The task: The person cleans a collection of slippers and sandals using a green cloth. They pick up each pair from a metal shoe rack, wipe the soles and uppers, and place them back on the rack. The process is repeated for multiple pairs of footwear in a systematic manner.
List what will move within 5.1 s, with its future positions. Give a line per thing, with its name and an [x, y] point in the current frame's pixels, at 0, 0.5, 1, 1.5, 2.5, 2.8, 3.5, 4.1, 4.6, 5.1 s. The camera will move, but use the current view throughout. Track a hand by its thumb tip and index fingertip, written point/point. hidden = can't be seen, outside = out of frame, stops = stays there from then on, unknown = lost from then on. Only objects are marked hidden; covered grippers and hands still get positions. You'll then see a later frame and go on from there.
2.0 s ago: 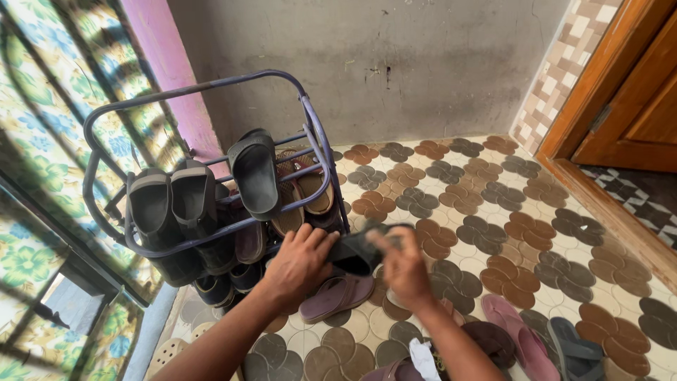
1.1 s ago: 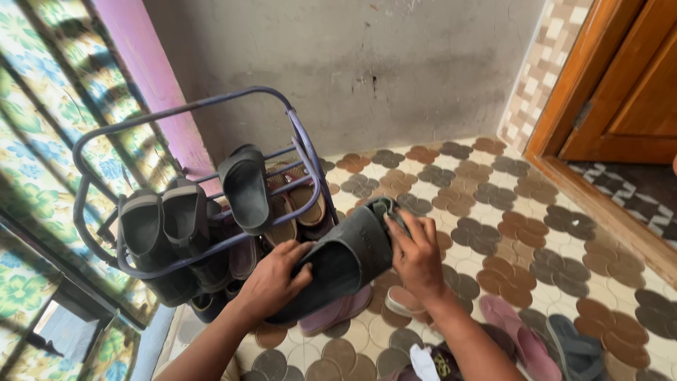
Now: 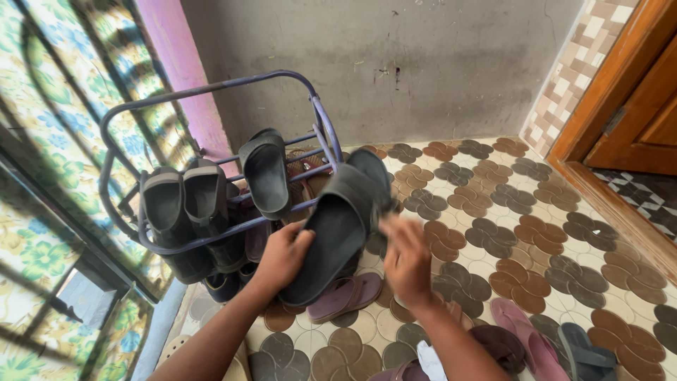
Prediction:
dark grey slide sandal: [338, 225] [334, 231] [317, 217] [315, 218] [321, 244] [313, 241] [309, 234] [322, 248] [322, 252] [323, 259]
green cloth: [383, 215] [385, 169] [343, 276] [355, 228] [333, 172] [332, 186] [328, 228] hidden hidden hidden
left hand: [309, 231]/[312, 223] [310, 235]/[321, 246] [297, 228]/[303, 224] [288, 207]/[314, 205] [309, 226]/[332, 244] [299, 222]/[324, 237] [293, 219]/[325, 234] [304, 230]/[331, 249] [316, 234]/[335, 256] [320, 242]/[329, 245]
right hand: [395, 239]/[382, 222] [389, 179]/[385, 165] [343, 286]/[336, 272] [346, 254]/[347, 229] [328, 218]/[325, 215] [313, 234]/[306, 217] [320, 252]/[320, 228] [326, 237]/[320, 228] [329, 243]/[327, 237] [332, 253]/[333, 254]

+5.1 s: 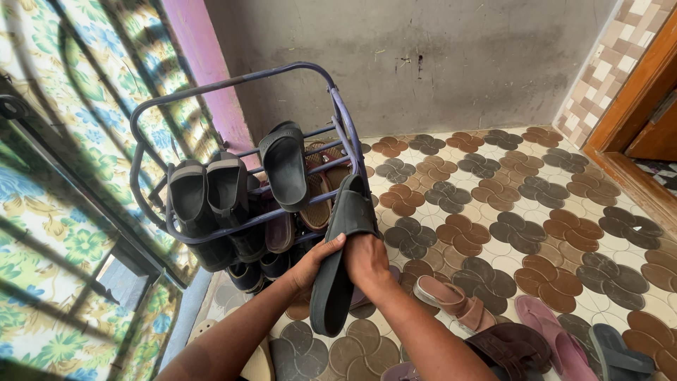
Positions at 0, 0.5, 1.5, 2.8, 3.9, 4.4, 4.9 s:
dark grey slide sandal: [343, 252] [340, 245] [331, 224] [316, 221] [316, 212] [331, 214] [332, 225]
green cloth: hidden hidden [337, 221] [323, 271] [328, 288] [336, 247] [349, 250]
left hand: [340, 235]/[349, 238] [338, 230]/[342, 223] [314, 213]/[339, 229] [305, 207]/[331, 216] [313, 211]/[315, 196] [321, 214]/[332, 204] [335, 227]/[328, 198]
right hand: [352, 246]/[353, 247] [356, 246]/[353, 247] [331, 220]/[332, 209] [321, 282]/[317, 272] [341, 302]/[328, 291] [344, 257]/[335, 239] [361, 262]/[352, 246]

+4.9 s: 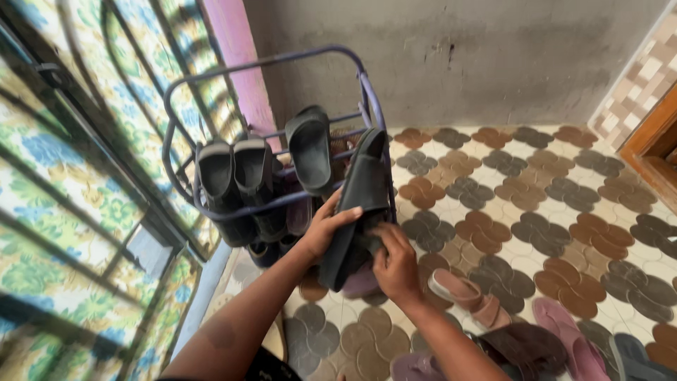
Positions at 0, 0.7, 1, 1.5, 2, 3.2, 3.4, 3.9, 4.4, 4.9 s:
dark grey slide sandal: [355, 208] [366, 203] [372, 219] [386, 190] [452, 251] [337, 143] [331, 126] [341, 132] stops
dark grey slide sandal: [310, 149] [310, 149] [310, 149] [310, 149] [310, 149] [310, 149] [310, 149] [310, 149] [310, 158] [347, 211]
green cloth: [371, 235] [383, 302] [395, 298] hidden hidden hidden hidden hidden hidden hidden
left hand: [359, 211]/[353, 182] [375, 240]/[338, 167] [390, 255]/[350, 175] [372, 221]/[336, 184] [378, 274]/[374, 238] [322, 201]/[309, 176] [325, 197]/[303, 174] [321, 195]/[300, 173] [295, 186]/[290, 172] [334, 210]/[319, 183]
right hand: [383, 248]/[374, 231] [389, 308]/[382, 289] [386, 285]/[382, 279] [370, 271]/[383, 272] [444, 300]/[439, 284] [391, 214]/[372, 209] [356, 174]/[346, 165] [351, 178]/[348, 155] [325, 200]/[319, 199] [357, 296]/[357, 289]

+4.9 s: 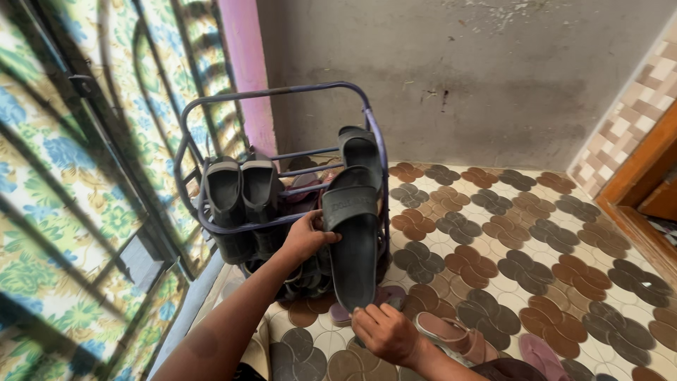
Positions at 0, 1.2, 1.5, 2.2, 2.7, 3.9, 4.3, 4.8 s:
dark grey slide sandal: [352, 239] [378, 230] [351, 237] [382, 271] [378, 277] [376, 263] [358, 256] [365, 243]
green cloth: hidden [346, 326] [449, 351] [451, 282] [414, 276] [399, 286] [426, 272] [411, 305]
left hand: [339, 238]/[324, 212] [383, 223]/[384, 227] [387, 256]/[386, 237] [405, 297]/[417, 268] [409, 318]/[418, 293] [381, 289]/[394, 272] [374, 255]/[379, 252] [369, 228]/[373, 225]
right hand: [358, 324]/[359, 317] [350, 331]/[348, 319] [463, 317]/[453, 317] [445, 277]/[456, 262] [401, 248]/[408, 247] [419, 298]/[398, 279] [438, 277]/[430, 260] [427, 302]/[411, 284]

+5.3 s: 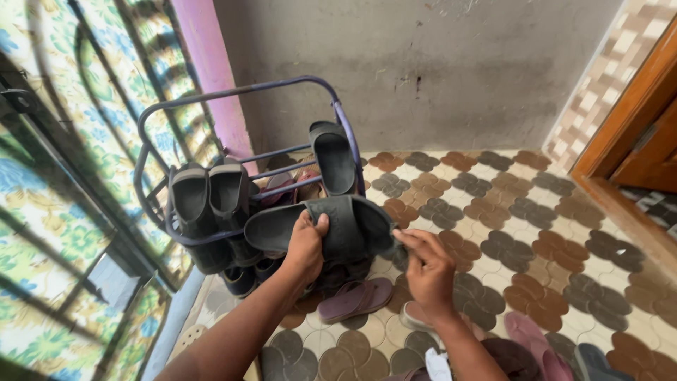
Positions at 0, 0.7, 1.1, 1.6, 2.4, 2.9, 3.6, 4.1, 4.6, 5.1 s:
dark grey slide sandal: [320, 229] [341, 223] [339, 225] [329, 210] [365, 248] [372, 242] [370, 227] [363, 221] [359, 219] [381, 237]
green cloth: [397, 250] [364, 229] [358, 220] [352, 239] hidden hidden [372, 229] [358, 263] hidden hidden
left hand: [326, 212]/[330, 208] [331, 199]/[342, 206] [325, 202]/[340, 207] [304, 186]/[320, 184] [392, 254]/[398, 241] [342, 250]/[361, 210] [346, 226]/[373, 222] [342, 221]/[363, 217] [341, 215]/[362, 212] [373, 243]/[384, 228]
right hand: [409, 244]/[396, 227] [370, 233]/[365, 215] [364, 229]/[353, 210] [364, 250]/[356, 234] [390, 234]/[404, 230] [401, 216]/[412, 222] [375, 237]/[380, 217] [354, 266]/[351, 250] [371, 253]/[360, 235] [386, 221]/[385, 219]

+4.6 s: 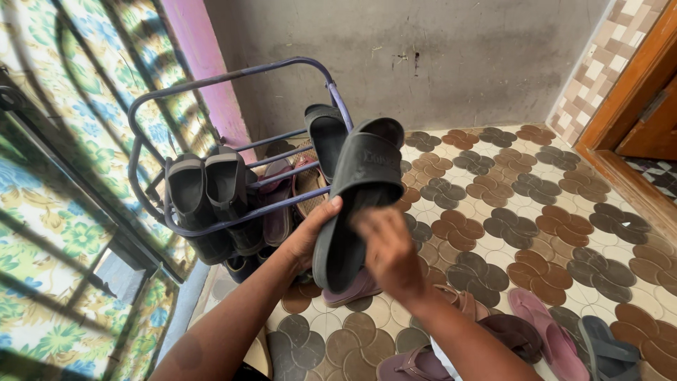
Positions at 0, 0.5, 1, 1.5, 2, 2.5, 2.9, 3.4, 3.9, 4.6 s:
dark grey slide sandal: [358, 203] [380, 220] [386, 215] [370, 212] [348, 245] [355, 262] [365, 260] [352, 222] [373, 228] [381, 237]
green cloth: hidden hidden hidden hidden [417, 205] [421, 210] [435, 214] [422, 222] hidden hidden
left hand: [339, 199]/[361, 195] [371, 226]/[384, 211] [376, 224]/[389, 217] [359, 215]/[374, 215] [337, 227]/[350, 245] [351, 245]/[358, 255] [358, 242]/[368, 261] [343, 202]/[368, 219] [370, 216]/[383, 224] [380, 226]/[389, 235]
right hand: [370, 236]/[358, 219] [386, 204]/[385, 202] [391, 202]/[390, 197] [369, 224]/[365, 215] [435, 214]/[431, 195] [433, 226]/[415, 210] [435, 225]/[417, 208] [430, 234]/[425, 216] [390, 227]/[390, 207] [392, 212]/[388, 210]

